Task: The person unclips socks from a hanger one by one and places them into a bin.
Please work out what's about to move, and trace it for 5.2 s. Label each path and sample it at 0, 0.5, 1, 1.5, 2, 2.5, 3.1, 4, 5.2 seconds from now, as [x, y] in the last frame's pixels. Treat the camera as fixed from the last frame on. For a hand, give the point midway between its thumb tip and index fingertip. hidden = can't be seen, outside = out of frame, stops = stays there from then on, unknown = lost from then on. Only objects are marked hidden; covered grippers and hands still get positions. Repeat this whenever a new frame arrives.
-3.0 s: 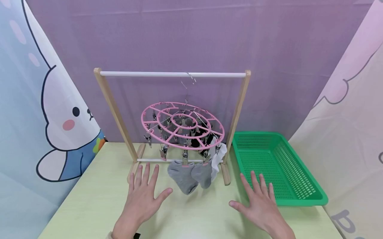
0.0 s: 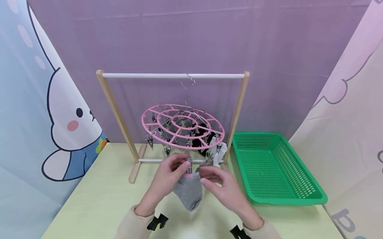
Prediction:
gray sock: [189, 191] [195, 194] [195, 194] [196, 194] [200, 197] [213, 185] [242, 167] [263, 177] [257, 191]
left hand: [189, 161] [194, 160] [196, 160] [195, 162] [193, 160] [188, 158] [178, 155] [169, 153] [167, 153]
right hand: [200, 175] [197, 178] [197, 178] [197, 180] [200, 186] [217, 175] [249, 157] [266, 165] [219, 159]

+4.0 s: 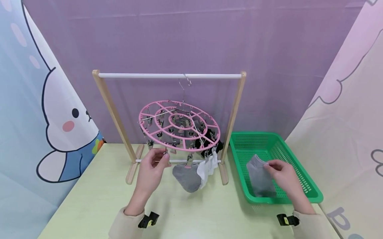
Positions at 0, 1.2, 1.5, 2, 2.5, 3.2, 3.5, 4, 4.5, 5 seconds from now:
gray sock: [260, 177] [253, 191] stops
gray sock: [187, 177] [187, 177] [187, 177] [180, 181] [180, 181] [185, 186] [187, 189] [187, 192] stops
left hand: [167, 153] [164, 153] [165, 153] [164, 154] [165, 154] [160, 149] [169, 156] [187, 158] [186, 161] [184, 158]
right hand: [263, 165] [216, 158] [200, 163] [191, 166] [187, 172] [186, 174] [186, 175] [186, 177] [187, 175] [187, 178]

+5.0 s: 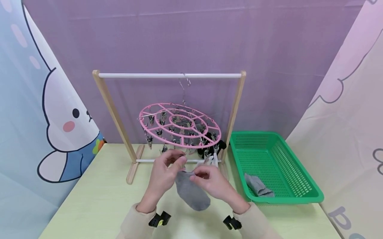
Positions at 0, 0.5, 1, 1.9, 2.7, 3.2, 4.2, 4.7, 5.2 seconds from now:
gray sock: [192, 192] [203, 187] [224, 174] [257, 165] [255, 180] [255, 181] [263, 181] stops
left hand: [185, 158] [179, 154] [178, 155] [177, 156] stops
right hand: [189, 178] [201, 175] [226, 163] [258, 150] [258, 176] [256, 170] [221, 157] [204, 161] [197, 168]

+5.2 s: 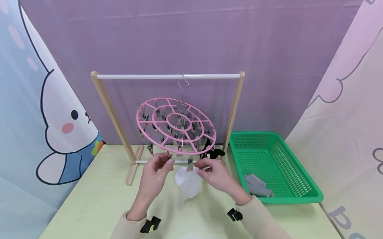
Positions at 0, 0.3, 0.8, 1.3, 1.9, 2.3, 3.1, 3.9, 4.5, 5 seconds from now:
white sock: [188, 182] [185, 180] [187, 184] [187, 187] [190, 193] [189, 194] [189, 194] [206, 186] [222, 177] [237, 166]
left hand: [172, 159] [170, 158] [168, 157] [162, 157] [188, 162] [191, 165] [188, 165] [182, 162] [173, 161] [166, 159]
right hand: [194, 169] [190, 173] [190, 174] [188, 176] [188, 178] [188, 178] [188, 179] [209, 176] [227, 166] [246, 156]

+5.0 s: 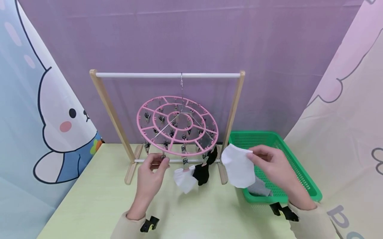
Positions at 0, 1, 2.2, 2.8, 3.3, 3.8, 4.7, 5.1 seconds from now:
white sock: [238, 166] [258, 172] [262, 185] stops
white sock: [186, 180] [186, 180] [186, 180] [186, 180] [186, 180] [182, 181] [178, 183] [181, 184]
left hand: [166, 158] [158, 156] [162, 157] stops
right hand: [246, 155] [266, 159] [245, 163] [218, 164] [199, 166] [187, 169] [185, 170] [183, 176]

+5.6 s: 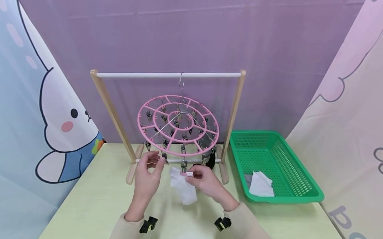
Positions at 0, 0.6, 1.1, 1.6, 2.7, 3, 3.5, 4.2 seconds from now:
white sock: [184, 187] [188, 190] [186, 194] [187, 193] [199, 187] [208, 182] [228, 170] [260, 153]
left hand: [160, 156] [177, 163] [185, 164] [184, 165] [180, 162] [177, 161] [172, 160] [173, 160]
right hand: [184, 179] [185, 181] [185, 182] [185, 180] [199, 179] [209, 173] [231, 160] [261, 145]

